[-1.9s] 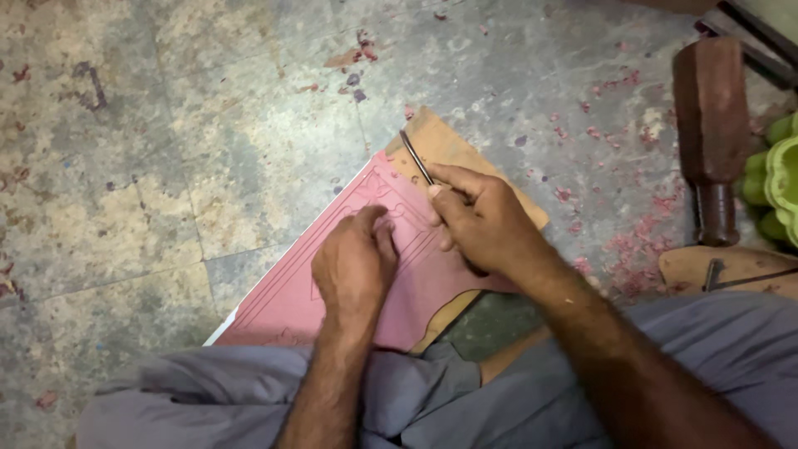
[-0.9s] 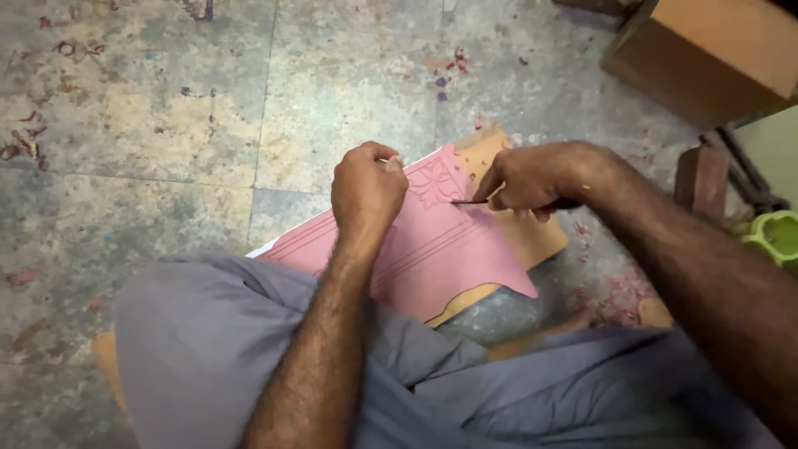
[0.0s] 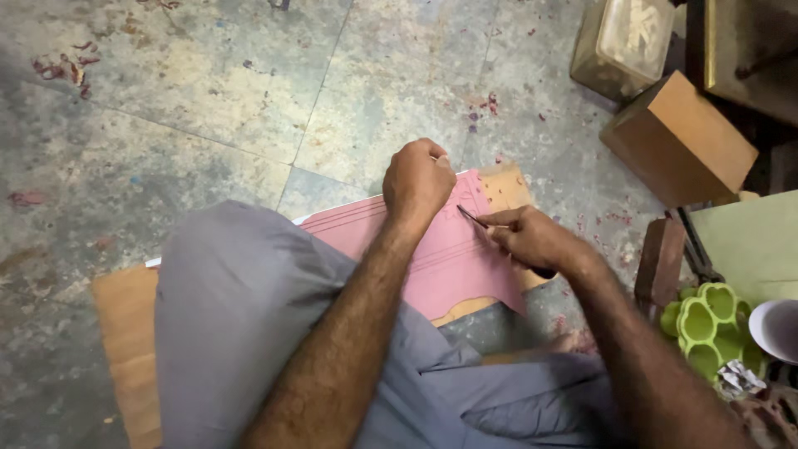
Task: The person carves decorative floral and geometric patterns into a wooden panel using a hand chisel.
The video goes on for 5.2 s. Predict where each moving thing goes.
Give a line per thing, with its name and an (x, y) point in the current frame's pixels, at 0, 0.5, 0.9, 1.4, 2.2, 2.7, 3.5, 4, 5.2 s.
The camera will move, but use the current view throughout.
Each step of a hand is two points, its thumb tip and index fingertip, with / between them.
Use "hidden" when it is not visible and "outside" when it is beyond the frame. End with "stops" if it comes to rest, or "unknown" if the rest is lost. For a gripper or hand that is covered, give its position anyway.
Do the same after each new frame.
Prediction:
metal hand chisel: (485, 226) (523, 220) (541, 244) (576, 227) (579, 226) (552, 228) (549, 227) (491, 240) (480, 148)
pink carved panel: (380, 249) (380, 249) (380, 249) (380, 249) (380, 249) (380, 249) (393, 192) (396, 179) (443, 62)
long wooden base board: (430, 309) (430, 309) (430, 309) (430, 309) (430, 309) (430, 309) (416, 236) (419, 212) (437, 136)
left hand: (444, 159)/(442, 157) (448, 206)/(446, 200) (458, 223)/(458, 216) (452, 211)/(455, 206) (488, 163)/(487, 166) (376, 111)/(369, 89) (167, 279)/(154, 266) (174, 227)/(161, 216) (181, 214)/(175, 211)
right hand: (493, 234)/(474, 219) (528, 231)/(524, 218) (544, 258)/(536, 247) (581, 240)/(571, 223) (582, 237)/(577, 223) (552, 237)/(550, 227) (545, 240)/(550, 229) (479, 249)/(478, 266) (474, 157)/(471, 165)

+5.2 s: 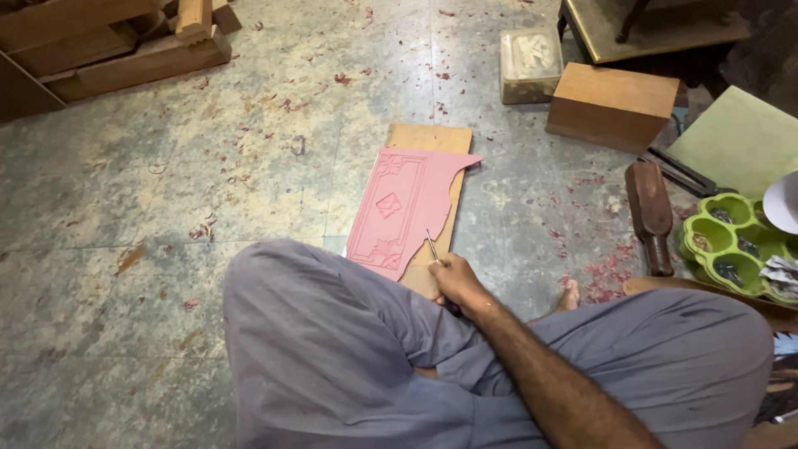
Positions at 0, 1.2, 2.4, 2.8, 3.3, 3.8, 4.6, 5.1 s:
metal hand chisel: (436, 258) (448, 252) (436, 271) (440, 269) (446, 266) (449, 257) (445, 236) (470, 230)
pink carved panel: (397, 216) (383, 211) (368, 230) (369, 237) (374, 231) (380, 228) (406, 212) (419, 212)
long wooden base board: (418, 262) (415, 250) (368, 275) (347, 281) (320, 273) (321, 273) (347, 248) (338, 268)
left hand: (250, 370)/(248, 371) (249, 363)/(249, 367) (196, 320)/(195, 308) (318, 308)/(312, 297) (391, 310)/(364, 295) (401, 302)/(387, 290) (451, 295)/(446, 301) (471, 305)/(468, 298)
right hand: (433, 266)/(436, 272) (442, 256)/(448, 259) (421, 296)/(442, 276) (424, 297)/(443, 273) (434, 290)/(452, 268) (441, 270)/(452, 261) (439, 247)/(451, 243) (464, 240)/(478, 235)

